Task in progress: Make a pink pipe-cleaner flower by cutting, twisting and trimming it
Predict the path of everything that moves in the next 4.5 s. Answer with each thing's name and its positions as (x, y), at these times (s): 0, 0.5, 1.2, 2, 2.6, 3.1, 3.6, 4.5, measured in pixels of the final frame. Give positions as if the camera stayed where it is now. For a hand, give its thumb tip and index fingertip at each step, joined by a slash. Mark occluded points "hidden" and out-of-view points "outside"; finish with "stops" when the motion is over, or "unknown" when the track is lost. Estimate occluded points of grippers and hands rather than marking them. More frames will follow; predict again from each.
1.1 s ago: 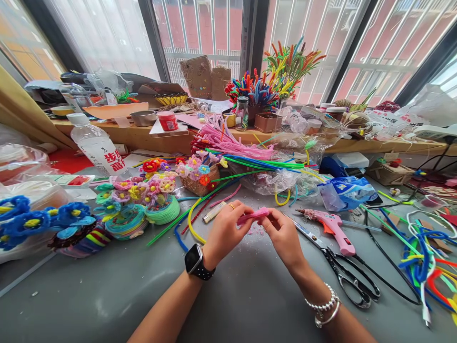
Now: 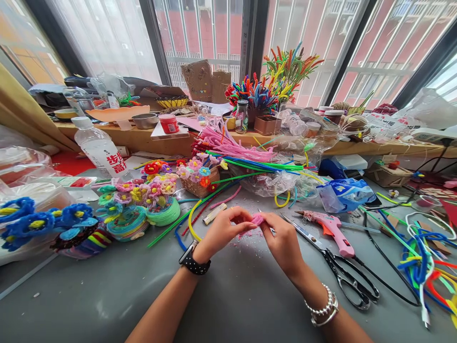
bundle of short pink pipe-cleaner pieces: (256, 221) (249, 222) (247, 227) (252, 229) (251, 231) (249, 234) (251, 231) (209, 192)
left hand: (258, 226)/(252, 226) (250, 214)/(246, 219) (230, 199)/(229, 203) (257, 227)/(258, 232) (258, 227)/(256, 235) (259, 231)/(259, 235) (261, 229)/(259, 247) (210, 202)/(215, 200)
right hand: (260, 222)/(251, 220) (261, 224)/(251, 221) (261, 224)/(251, 223) (260, 221)/(253, 209) (257, 224)/(248, 214) (258, 221)/(248, 215) (256, 222)/(246, 218) (252, 227)/(248, 217)

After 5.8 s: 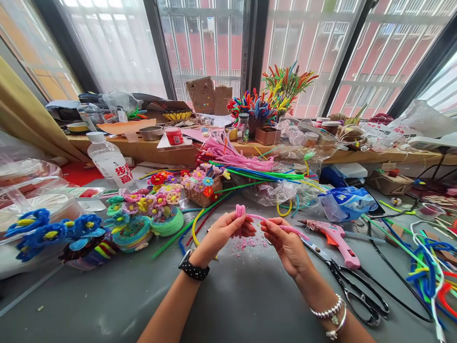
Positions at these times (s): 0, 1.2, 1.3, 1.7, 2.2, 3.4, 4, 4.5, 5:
bundle of short pink pipe-cleaner pieces: (240, 214) (246, 223) (246, 223) (249, 223) (252, 224) (255, 233) (258, 226) (253, 220) (254, 219)
long pink pipe cleaner: (275, 223) (277, 231) (277, 232) (282, 225) (259, 229) hidden hidden hidden hidden
left hand: (249, 218)/(252, 223) (251, 226)/(252, 238) (251, 226)/(253, 237) (254, 227)/(255, 239) (254, 229)/(251, 243) (258, 238)/(254, 256) (261, 231)/(259, 233) (257, 225)/(255, 235) (256, 224)/(254, 235)
right hand: (268, 223)/(270, 224) (259, 229)/(255, 234) (258, 231)/(257, 225) (265, 226)/(263, 230) (262, 223)/(260, 231) (262, 222)/(257, 227) (260, 226)/(254, 231) (261, 224)/(254, 226) (264, 228)/(260, 229)

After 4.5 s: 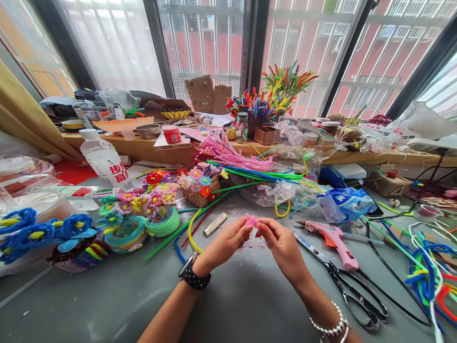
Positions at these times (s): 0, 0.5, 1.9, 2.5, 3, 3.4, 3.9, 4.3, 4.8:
bundle of short pink pipe-cleaner pieces: (251, 221) (252, 220) (250, 222) (250, 226) (251, 230) (254, 223) (258, 237) (257, 240) (253, 236)
left hand: (255, 226)/(253, 237) (254, 225)/(252, 236) (254, 225)/(253, 240) (250, 233)/(248, 247) (252, 231)/(250, 237) (250, 227)/(251, 224) (252, 236)/(258, 241) (253, 240)/(261, 245) (253, 233)/(251, 241)
right hand: (259, 226)/(252, 227) (263, 229)/(258, 231) (259, 231)/(250, 220) (254, 238)/(246, 227) (256, 231)/(255, 233) (261, 226)/(258, 218) (261, 232)/(259, 246) (261, 238)/(265, 251) (256, 242)/(260, 245)

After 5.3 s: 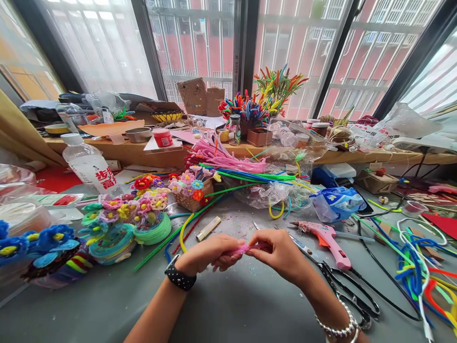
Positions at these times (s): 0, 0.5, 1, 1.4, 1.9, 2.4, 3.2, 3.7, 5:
bundle of short pink pipe-cleaner pieces: (237, 252) (223, 264) (231, 227) (227, 222) (230, 221) (231, 229) (230, 222) (224, 225) (224, 223)
long pink pipe cleaner: hidden hidden (270, 276) (266, 265) (264, 278) (264, 294) (264, 283) (260, 279) hidden
left hand: (246, 243)/(229, 259) (243, 249)/(227, 278) (247, 242)/(244, 244) (244, 228)/(237, 239) (244, 231)/(246, 229) (243, 256)/(239, 249) (243, 235)/(244, 239) (238, 223)/(233, 236) (236, 222)/(232, 238)
right hand: (247, 253)/(248, 256) (246, 257)/(245, 263) (246, 244)/(250, 249) (241, 240)/(248, 244) (244, 242)/(244, 250) (245, 260)/(245, 265) (245, 247)/(247, 255) (246, 235)/(245, 248) (243, 235)/(242, 246)

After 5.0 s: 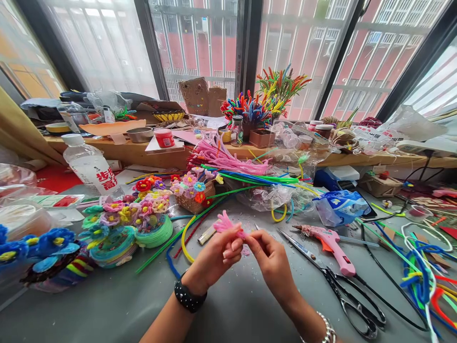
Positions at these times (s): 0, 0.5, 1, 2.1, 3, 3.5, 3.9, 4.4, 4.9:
bundle of short pink pipe-cleaner pieces: (227, 226) (227, 229) (229, 226) (258, 236) (258, 236) (251, 244) (246, 228) (257, 241) (261, 230)
long pink pipe cleaner: hidden (265, 296) (263, 281) (215, 292) (215, 284) (203, 270) (220, 199) (285, 217) (304, 223)
left hand: (240, 225)/(236, 242) (252, 239)/(247, 247) (247, 230)/(239, 243) (263, 251)/(261, 267) (261, 246)/(250, 256) (247, 235)/(248, 251) (256, 232)/(262, 233) (261, 249)/(261, 263) (255, 239)/(260, 235)
right hand: (247, 239)/(245, 249) (253, 242)/(253, 255) (249, 240)/(246, 252) (257, 233)/(259, 243) (257, 232)/(260, 241) (260, 229)/(261, 234) (255, 233)/(255, 238) (261, 230)/(261, 236) (275, 221)/(274, 224)

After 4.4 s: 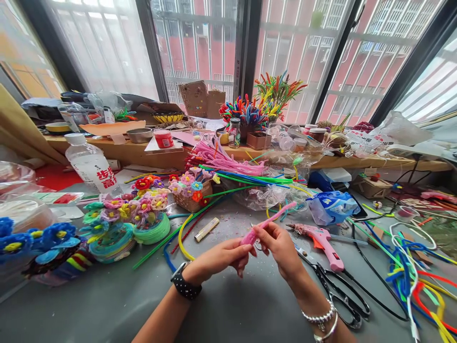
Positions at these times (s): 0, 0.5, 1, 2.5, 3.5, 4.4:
bundle of short pink pipe-cleaner pieces: (250, 238) (254, 228) (239, 215) (228, 206) (217, 198) (239, 215)
long pink pipe cleaner: (277, 215) (295, 221) (269, 197) (261, 187) (244, 173) (274, 205)
large black-handled scissors: (326, 278) (326, 278) (326, 278) (291, 267) (252, 255) (249, 260)
left hand: (253, 246)/(254, 259) (248, 236)/(253, 233) (234, 224)/(238, 223) (219, 215)/(220, 210) (210, 209)/(207, 208) (230, 220)/(226, 220)
right hand: (254, 228)/(254, 234) (267, 219)/(267, 222) (299, 215)/(297, 214) (307, 314)/(287, 300) (265, 293)/(253, 283) (250, 288)/(253, 289)

